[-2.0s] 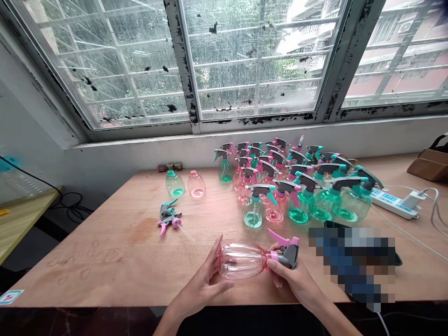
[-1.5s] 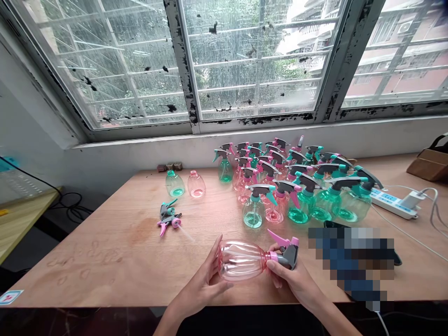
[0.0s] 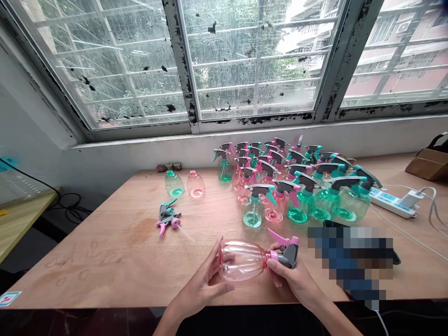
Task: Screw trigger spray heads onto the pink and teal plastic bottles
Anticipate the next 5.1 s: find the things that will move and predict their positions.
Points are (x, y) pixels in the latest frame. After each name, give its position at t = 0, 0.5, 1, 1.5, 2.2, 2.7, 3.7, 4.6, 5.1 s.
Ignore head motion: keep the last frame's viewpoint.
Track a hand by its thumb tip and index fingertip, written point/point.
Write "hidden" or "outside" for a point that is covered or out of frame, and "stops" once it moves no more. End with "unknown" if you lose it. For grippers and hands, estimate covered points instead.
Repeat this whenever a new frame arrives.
pink spray bottle with trigger head: (250, 260) (250, 260) (249, 260) (249, 262) (250, 267) (255, 277) (266, 276) (263, 335) (257, 302)
left hand: (231, 285)/(222, 237) (231, 285)/(223, 238) (228, 284)/(221, 239) (226, 281)/(219, 237) (231, 294)/(223, 241) (241, 318)/(218, 245) (232, 273)/(231, 248) (233, 282)/(220, 243) (250, 272)/(233, 239)
right hand: (269, 258)/(270, 254) (268, 259)/(270, 255) (268, 259)/(270, 254) (268, 261)/(270, 257) (270, 264)/(274, 264) (275, 283)/(277, 278) (280, 261)/(274, 278) (276, 286)/(277, 304) (287, 299)/(274, 264)

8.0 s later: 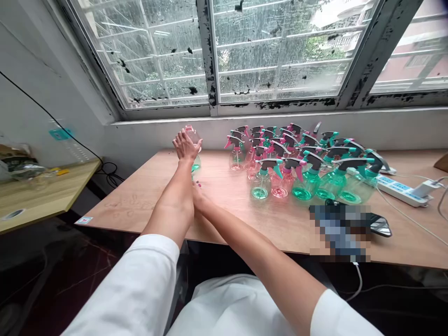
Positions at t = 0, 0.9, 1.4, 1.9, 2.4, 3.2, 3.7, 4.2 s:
pink plastic bottle: (192, 139) (210, 163) (243, 196) (236, 205) (237, 207) (231, 201) stops
pink and grey trigger spray head: hidden (261, 169) (334, 175) (265, 204) (266, 214) (259, 213) stops
left hand: (202, 139)/(185, 129) (219, 175)/(212, 152) (251, 216)/(253, 182) (246, 219)/(242, 193) (231, 205)/(225, 191) (225, 206)/(221, 194) (228, 210)/(222, 196) (232, 213)/(222, 195)

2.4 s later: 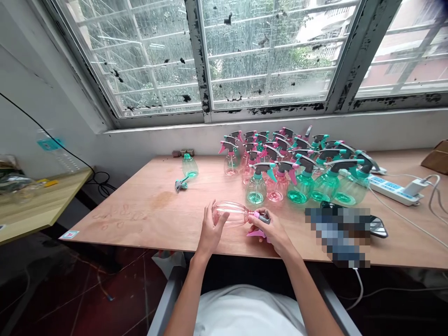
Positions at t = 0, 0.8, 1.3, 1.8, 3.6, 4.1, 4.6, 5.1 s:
left hand: (225, 212)/(219, 197) (220, 213)/(216, 201) stops
right hand: (250, 216)/(254, 215) (244, 219)/(247, 219) stops

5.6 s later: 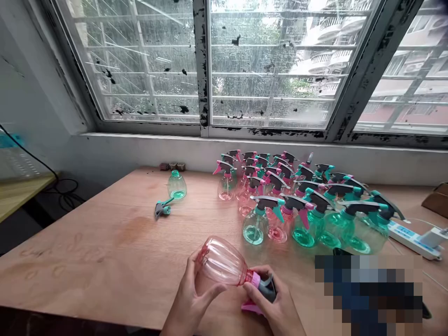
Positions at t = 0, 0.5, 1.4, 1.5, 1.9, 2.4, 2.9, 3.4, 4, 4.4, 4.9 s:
left hand: (220, 280)/(206, 248) (221, 279)/(208, 247) (219, 278)/(209, 245) (217, 276)/(209, 244) (216, 273)/(210, 245) (218, 278)/(210, 248) (218, 276)/(210, 246) (214, 271)/(205, 249) stops

